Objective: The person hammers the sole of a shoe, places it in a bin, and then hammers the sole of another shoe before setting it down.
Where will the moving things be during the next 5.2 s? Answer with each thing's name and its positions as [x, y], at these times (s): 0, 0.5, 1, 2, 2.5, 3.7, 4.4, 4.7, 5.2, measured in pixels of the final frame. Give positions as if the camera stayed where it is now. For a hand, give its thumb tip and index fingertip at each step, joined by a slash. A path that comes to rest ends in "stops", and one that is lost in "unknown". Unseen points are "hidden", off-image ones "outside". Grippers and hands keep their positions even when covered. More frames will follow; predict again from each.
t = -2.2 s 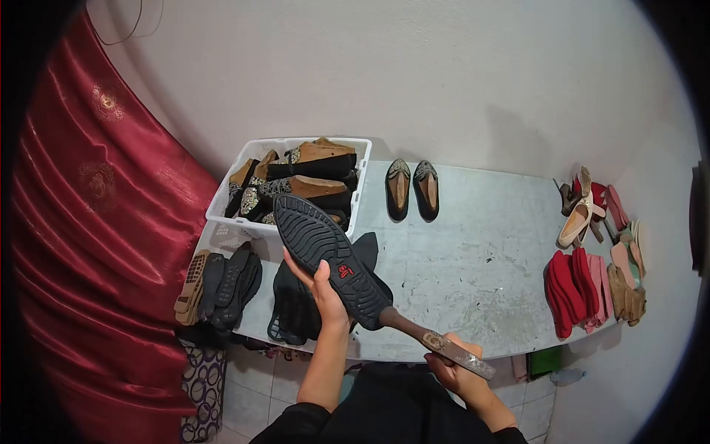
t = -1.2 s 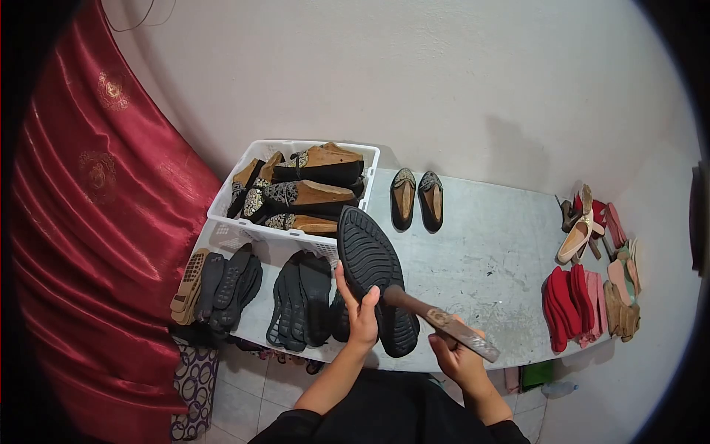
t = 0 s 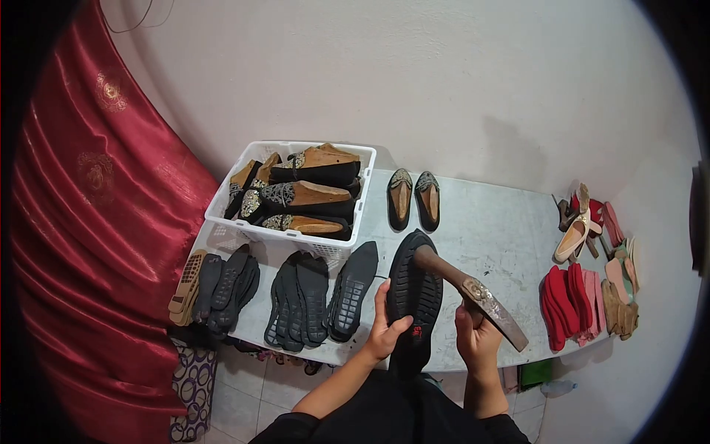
hammer with wooden handle: [475, 292] [475, 303] [443, 330] [426, 357] [434, 338] [472, 287] [457, 322] [431, 344] [422, 354]
black loafer with ribbed sole: [415, 302] [403, 293] [385, 279] [348, 270] [362, 280] [414, 301] [391, 291] [375, 287] [358, 282]
left hand: [410, 323]/[388, 280] [398, 307]/[376, 268] [379, 289]/[352, 258] [342, 281]/[308, 256] [362, 294]/[322, 263] [408, 318]/[377, 278] [388, 303]/[358, 268] [372, 297]/[339, 266] [356, 292]/[324, 263]
right hand: [455, 308]/[461, 305] [450, 313]/[459, 309] [427, 343]/[440, 338] [410, 368]/[426, 358] [409, 351]/[427, 343] [445, 298]/[455, 295] [432, 332]/[448, 330] [422, 349]/[435, 353] [423, 363]/[433, 363]

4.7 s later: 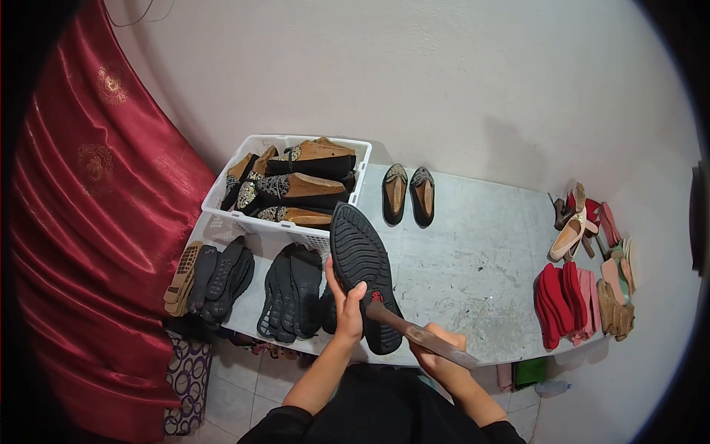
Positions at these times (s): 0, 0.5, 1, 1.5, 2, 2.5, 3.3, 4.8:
hammer with wooden handle: [419, 334] [410, 344] [407, 345] [428, 321] [415, 309] [435, 283] [449, 311] [449, 310]
black loafer with ribbed sole: [365, 276] [348, 271] [343, 273] [378, 285] [389, 288] [391, 291] [385, 291] [401, 305]
left hand: [362, 286]/[330, 256] [346, 280]/[315, 252] [338, 281]/[310, 254] [374, 304]/[348, 269] [382, 304]/[357, 269] [385, 305]/[358, 270] [381, 309]/[355, 269] [394, 319]/[373, 279]
right hand: [411, 340]/[423, 344] [411, 354]/[422, 355] [407, 355]/[416, 356] [425, 325]/[433, 331] [413, 316]/[423, 316] [426, 287]/[437, 297] [439, 313]/[448, 316] [434, 308]/[443, 312]

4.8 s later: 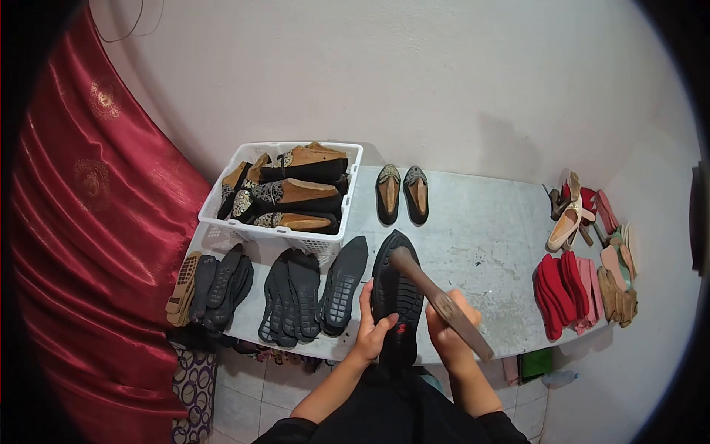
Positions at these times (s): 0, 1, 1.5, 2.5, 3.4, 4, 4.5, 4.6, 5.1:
hammer with wooden handle: [444, 304] [451, 321] [443, 299] [411, 355] [471, 299] [460, 324] stops
black loafer with ribbed sole: [397, 303] [395, 299] [396, 305] [356, 281] [338, 285] [362, 291] [401, 301] [406, 304] [410, 335]
left hand: [391, 317]/[368, 279] [390, 308]/[366, 270] [391, 313]/[369, 274] [352, 292]/[324, 258] [330, 290]/[300, 262] [347, 293]/[321, 266] [384, 306]/[350, 282] [391, 311]/[353, 286] [393, 338]/[370, 312]
right hand: [429, 303]/[438, 307] [436, 317]/[446, 324] [434, 299]/[443, 308] [412, 357]/[420, 356] [465, 304]/[473, 306] [451, 324]/[462, 320] [433, 351]/[430, 315] [423, 363]/[423, 322] [429, 379]/[425, 337]

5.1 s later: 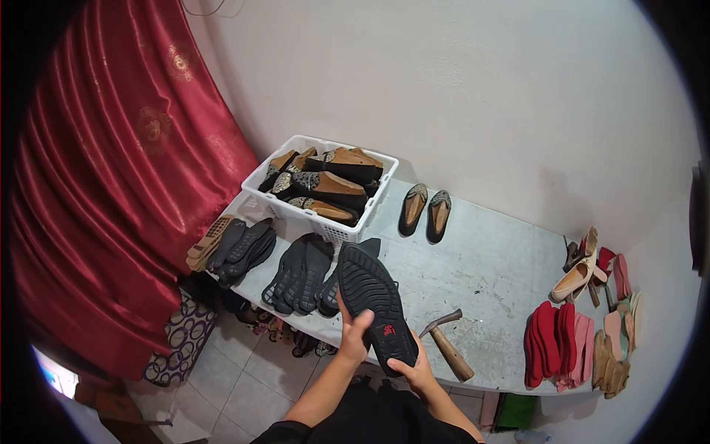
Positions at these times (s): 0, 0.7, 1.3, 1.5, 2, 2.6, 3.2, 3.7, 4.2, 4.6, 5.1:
black loafer with ribbed sole: [376, 307] [348, 335] [300, 269] [289, 232] [274, 166] stops
left hand: [365, 311]/[355, 287] [308, 307]/[316, 305] [259, 263]/[269, 244] [250, 240]/[254, 220] [254, 188]/[249, 173] [265, 183]/[266, 174] [272, 181]/[264, 167] [312, 168]/[309, 172] [427, 253]/[424, 235] [444, 242]/[445, 218] [442, 246]/[442, 226]
right hand: [387, 364]/[397, 328] [377, 373]/[376, 348] [330, 293]/[332, 254] [323, 247]/[318, 202] [295, 148]/[280, 133] [291, 144]/[283, 140] [288, 149]/[283, 140] [337, 212]/[344, 198] [472, 366]/[497, 358] [540, 364]/[558, 353] [533, 325]/[545, 313]

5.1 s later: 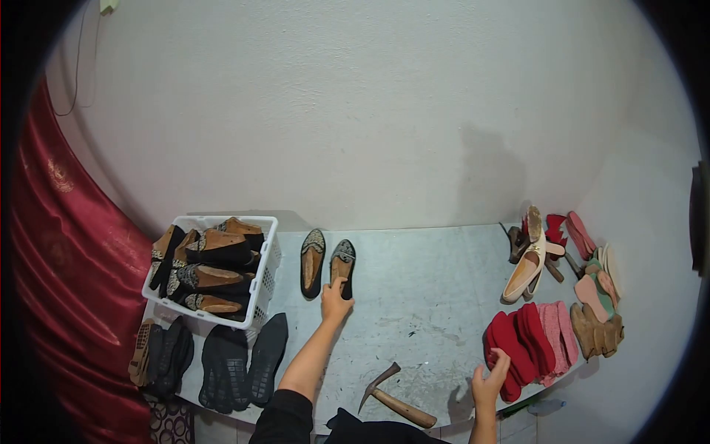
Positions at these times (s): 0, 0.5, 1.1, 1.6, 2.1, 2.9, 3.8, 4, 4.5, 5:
black loafer with patterned toe: [343, 268] [358, 346] [190, 389] [168, 416] [170, 396] [168, 390] [181, 382] [178, 383] [169, 372] [172, 369]
black rubber sole with red logo: [235, 367] [235, 367] [235, 367] [235, 367] [235, 367] [236, 366] [187, 387] [173, 384] [147, 382] [144, 381]
left hand: [352, 301]/[344, 280] [351, 390]/[333, 356] [194, 423]/[175, 389] [162, 437]/[171, 419] [158, 419]/[161, 396] [151, 406]/[159, 387] [163, 403]/[184, 392] [160, 404]/[179, 389] [163, 407]/[176, 384] [167, 397]/[181, 387]
right hand: [482, 367]/[494, 350] [348, 347]/[361, 336] [188, 407]/[194, 378] [243, 412]/[240, 387] [222, 376]/[232, 361] [233, 365]/[238, 350] [178, 385]/[185, 372] [162, 388]/[174, 370] [147, 393]/[147, 374] [142, 396]/[142, 374]

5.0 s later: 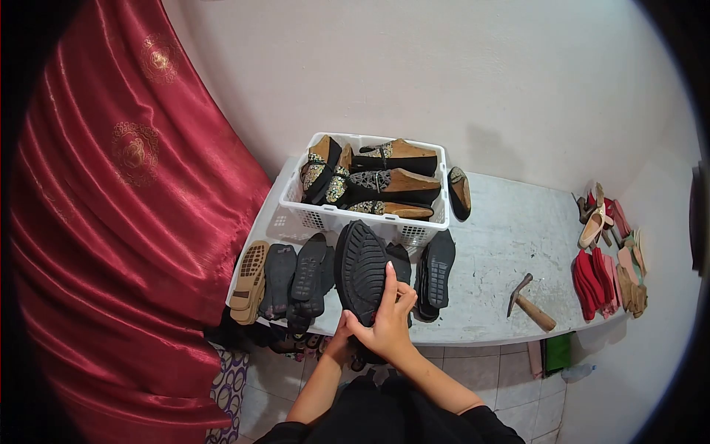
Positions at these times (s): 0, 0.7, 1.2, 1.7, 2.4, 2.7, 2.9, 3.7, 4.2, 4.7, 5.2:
black loafer with patterned toe: [342, 285] [370, 276] [396, 272] [406, 270] [419, 283] [432, 293] [455, 296] [531, 308] [528, 290] [509, 279] [517, 269]
black rubber sole with red logo: [365, 286] [396, 283] [424, 276] [436, 280] [444, 292] [452, 300] [476, 303] [539, 305] [535, 286] [516, 276] [524, 265]
left hand: [354, 317]/[361, 304] [379, 317]/[386, 282] [405, 308]/[415, 282] [406, 306]/[430, 294] [423, 320]/[435, 294] [445, 322]/[450, 296] [469, 324]/[473, 302] [538, 313]/[531, 300] [536, 296]/[527, 281] [521, 273]/[508, 261] [534, 274]/[511, 255]
right hand: [348, 315]/[395, 267] [408, 295]/[435, 261] [420, 311]/[454, 276] [416, 337]/[458, 289] [419, 349]/[461, 304] [436, 354]/[481, 306] [457, 356]/[502, 309] [563, 326]/[542, 314] [549, 316]/[539, 297] [517, 303]/[518, 287] [528, 289]/[528, 274]

